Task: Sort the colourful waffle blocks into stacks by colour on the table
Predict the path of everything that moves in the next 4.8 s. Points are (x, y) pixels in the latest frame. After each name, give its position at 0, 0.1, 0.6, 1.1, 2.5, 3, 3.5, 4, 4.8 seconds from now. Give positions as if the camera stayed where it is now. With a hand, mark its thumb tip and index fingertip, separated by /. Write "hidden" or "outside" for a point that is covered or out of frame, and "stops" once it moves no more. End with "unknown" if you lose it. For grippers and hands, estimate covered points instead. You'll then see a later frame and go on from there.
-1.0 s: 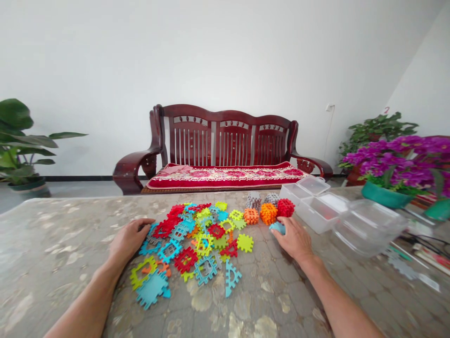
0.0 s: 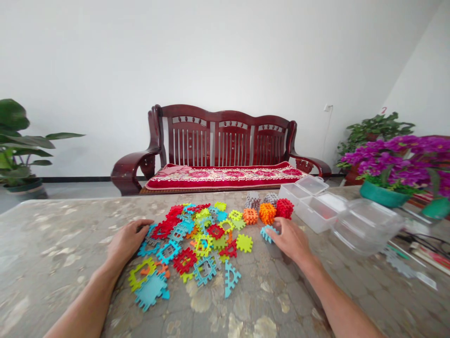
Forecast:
left hand: (147, 225)/(152, 223) (147, 225)/(153, 223) (147, 226)/(152, 223) (148, 226)/(153, 223) (147, 226)/(154, 224) (148, 227)/(154, 225) (147, 228)/(154, 224) (163, 226)/(163, 225) (159, 225)/(157, 225)
right hand: (271, 228)/(275, 222) (282, 225)/(284, 220) (283, 228)/(284, 227) (256, 232)/(254, 240) (239, 243)/(235, 234) stops

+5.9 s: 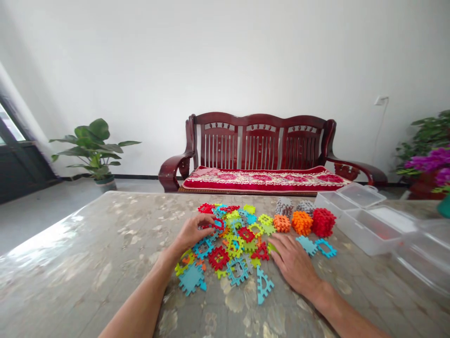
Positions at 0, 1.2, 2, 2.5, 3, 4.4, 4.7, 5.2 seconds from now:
red square waffle block: (213, 223) (221, 225) (325, 209) (323, 214) stops
light blue triangular waffle block: (263, 284) (263, 284) (263, 284) (263, 284) (261, 284) (243, 263) stops
left hand: (214, 231)/(213, 226) (188, 221)/(191, 218) (191, 226)/(192, 219) (190, 226)/(192, 220) (189, 222)/(193, 218) (192, 222)/(195, 218) stops
right hand: (273, 249)/(267, 241) (221, 232)/(216, 217) (329, 215)/(321, 196) (329, 213)/(322, 194) (263, 301)/(242, 241) (246, 235)/(247, 222) (250, 230)/(249, 219) (252, 234)/(251, 222)

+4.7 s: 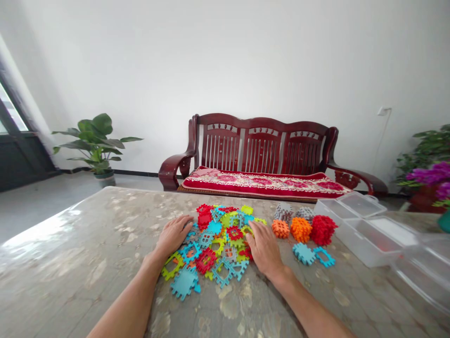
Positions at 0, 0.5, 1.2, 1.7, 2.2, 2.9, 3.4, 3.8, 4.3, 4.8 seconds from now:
grey waffle block: hidden hidden hidden hidden (186, 227) (182, 221) (180, 219) (182, 221) (183, 223) (188, 226)
left hand: (191, 223)/(194, 220) (191, 225)/(195, 221) (187, 224)/(194, 222) (191, 226)/(194, 223) (186, 233)/(193, 227) (184, 223)/(185, 218) (180, 218)/(178, 215) (187, 220)/(185, 220) (192, 224)/(189, 224) (194, 230)/(193, 223)

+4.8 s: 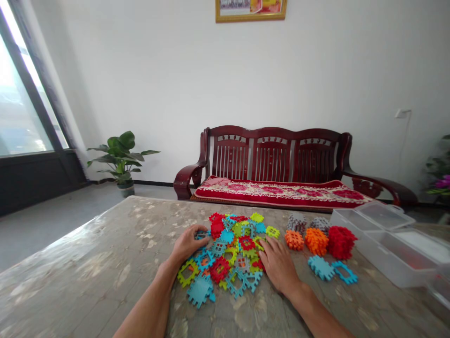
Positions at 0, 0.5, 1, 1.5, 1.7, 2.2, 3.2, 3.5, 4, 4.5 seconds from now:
grey waffle block: (201, 234) (200, 235) (198, 233) (197, 231) (204, 228) (219, 247) (219, 247) (219, 245) (219, 247) (249, 233)
left hand: (207, 238)/(206, 231) (204, 242)/(206, 230) (205, 238)/(204, 225) (206, 234)/(203, 224) (212, 232)/(210, 222) (204, 229)/(205, 224) (201, 233)/(203, 229) stops
right hand: (261, 251)/(258, 241) (262, 251)/(259, 241) (261, 251)/(259, 241) (261, 250)/(258, 241) (261, 250)/(258, 241) (261, 250)/(258, 241) (225, 257)/(221, 241) (226, 252)/(225, 246) (224, 255)/(216, 244) (251, 243)/(248, 224)

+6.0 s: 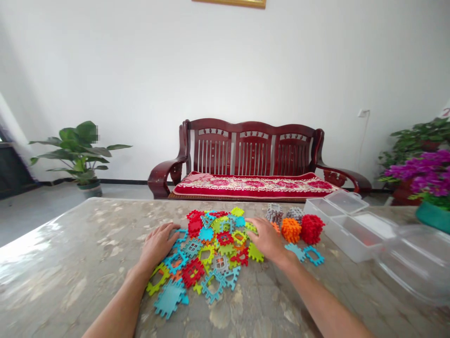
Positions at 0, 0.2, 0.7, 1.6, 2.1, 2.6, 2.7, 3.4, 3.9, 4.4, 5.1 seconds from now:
grey waffle block: hidden hidden (232, 223) (232, 223) (232, 221) (238, 217) (245, 216) (245, 223) (244, 224) (246, 218) (275, 206)
right hand: (250, 230)/(245, 220) (238, 235)/(234, 223) (237, 227)/(233, 218) (232, 224)/(229, 222) (233, 224)/(229, 220) (239, 219)/(235, 217) (245, 218)/(239, 217) (246, 229)/(244, 218) (245, 229)/(246, 217) (245, 222)/(248, 211) (275, 207)/(281, 200)

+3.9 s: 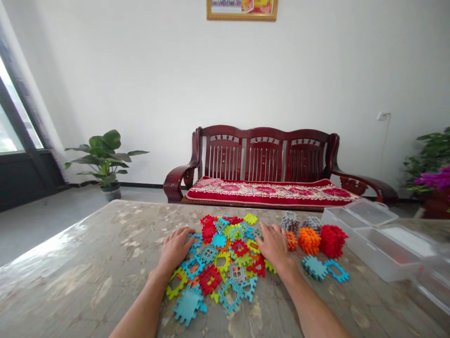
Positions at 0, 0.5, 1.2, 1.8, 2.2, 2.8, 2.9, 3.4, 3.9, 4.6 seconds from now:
grey waffle block: (258, 231) (261, 225) (290, 214) stops
red waffle block with cutout: (239, 248) (239, 248) (239, 248) (239, 248) (239, 248) (239, 248) (239, 248) (240, 248) (249, 239) (249, 249)
right hand: (260, 237)/(260, 225) (260, 230)/(263, 218) (291, 215)/(297, 208) (273, 231)/(268, 219) (265, 236)/(264, 225) (263, 238)/(260, 233) (263, 239)/(259, 236) (237, 259)/(238, 244) (249, 239)/(246, 232) (248, 258)/(245, 241)

